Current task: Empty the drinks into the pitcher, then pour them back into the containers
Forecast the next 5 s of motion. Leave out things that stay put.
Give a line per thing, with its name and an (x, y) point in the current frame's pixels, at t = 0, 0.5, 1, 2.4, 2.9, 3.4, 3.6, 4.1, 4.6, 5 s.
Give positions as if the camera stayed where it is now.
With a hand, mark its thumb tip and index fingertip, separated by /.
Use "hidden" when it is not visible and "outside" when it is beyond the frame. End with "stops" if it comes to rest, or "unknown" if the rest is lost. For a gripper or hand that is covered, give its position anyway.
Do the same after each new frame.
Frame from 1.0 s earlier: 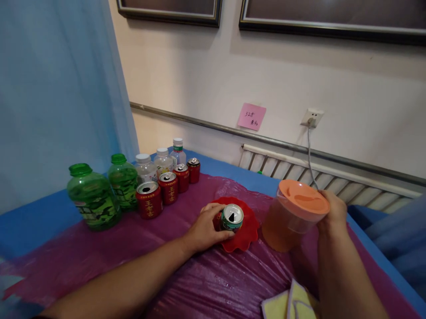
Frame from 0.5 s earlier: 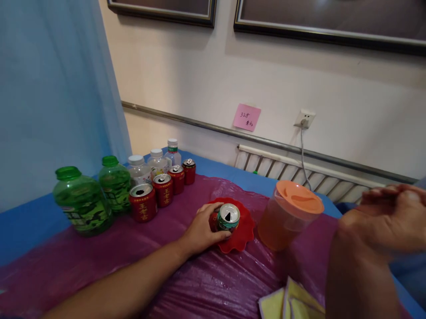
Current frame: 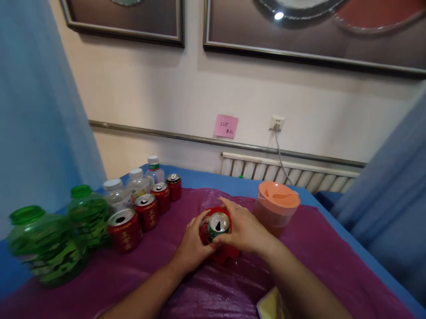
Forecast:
green drink can: (218, 228) (225, 226) hidden (318, 212) stops
red drink can: (125, 230) (125, 230) (125, 230) (125, 230) (117, 236) (203, 205) (227, 214) (222, 223) (212, 223) (213, 223)
left hand: (221, 241)/(211, 212) (220, 238)/(213, 210) (217, 233)/(214, 213) (218, 245)/(221, 227) (213, 241)/(219, 225) (214, 236)/(216, 227) (210, 230)/(210, 218) (219, 238)/(215, 214) (219, 237)/(213, 215) (218, 235)/(212, 216)
right hand: (216, 241)/(219, 199) (223, 242)/(224, 208) unknown

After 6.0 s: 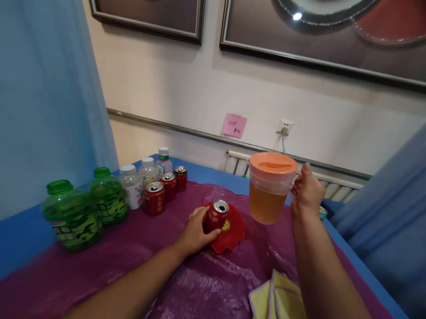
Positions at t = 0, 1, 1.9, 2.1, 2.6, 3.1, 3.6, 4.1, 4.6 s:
clear pitcher with orange lid: (270, 187) (265, 212) (261, 216) (260, 217) (259, 219) stops
left hand: (218, 230)/(215, 208) (221, 238)/(215, 211) (222, 238)/(216, 213) stops
right hand: (306, 165)/(302, 181) (281, 180)/(286, 189) (272, 184)/(279, 191) (270, 184)/(278, 192) (268, 186)/(276, 193) stops

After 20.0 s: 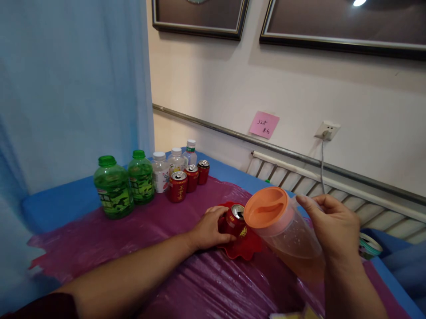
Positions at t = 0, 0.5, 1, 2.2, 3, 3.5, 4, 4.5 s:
clear pitcher with orange lid: (284, 232) (283, 233) (283, 232) (280, 232) (286, 222) (299, 222) (309, 222) (309, 222)
left hand: (234, 242)/(233, 213) (234, 243)/(233, 213) (234, 243)/(233, 213) (235, 242)/(233, 211) (236, 241)/(232, 210) (232, 242)/(233, 211) (234, 239)/(233, 208) (234, 230)/(232, 206)
right hand: (298, 196)/(307, 209) (297, 196)/(306, 209) (296, 196)/(306, 209) (295, 196)/(304, 208) (318, 198)/(320, 214) (333, 199)/(318, 209) unknown

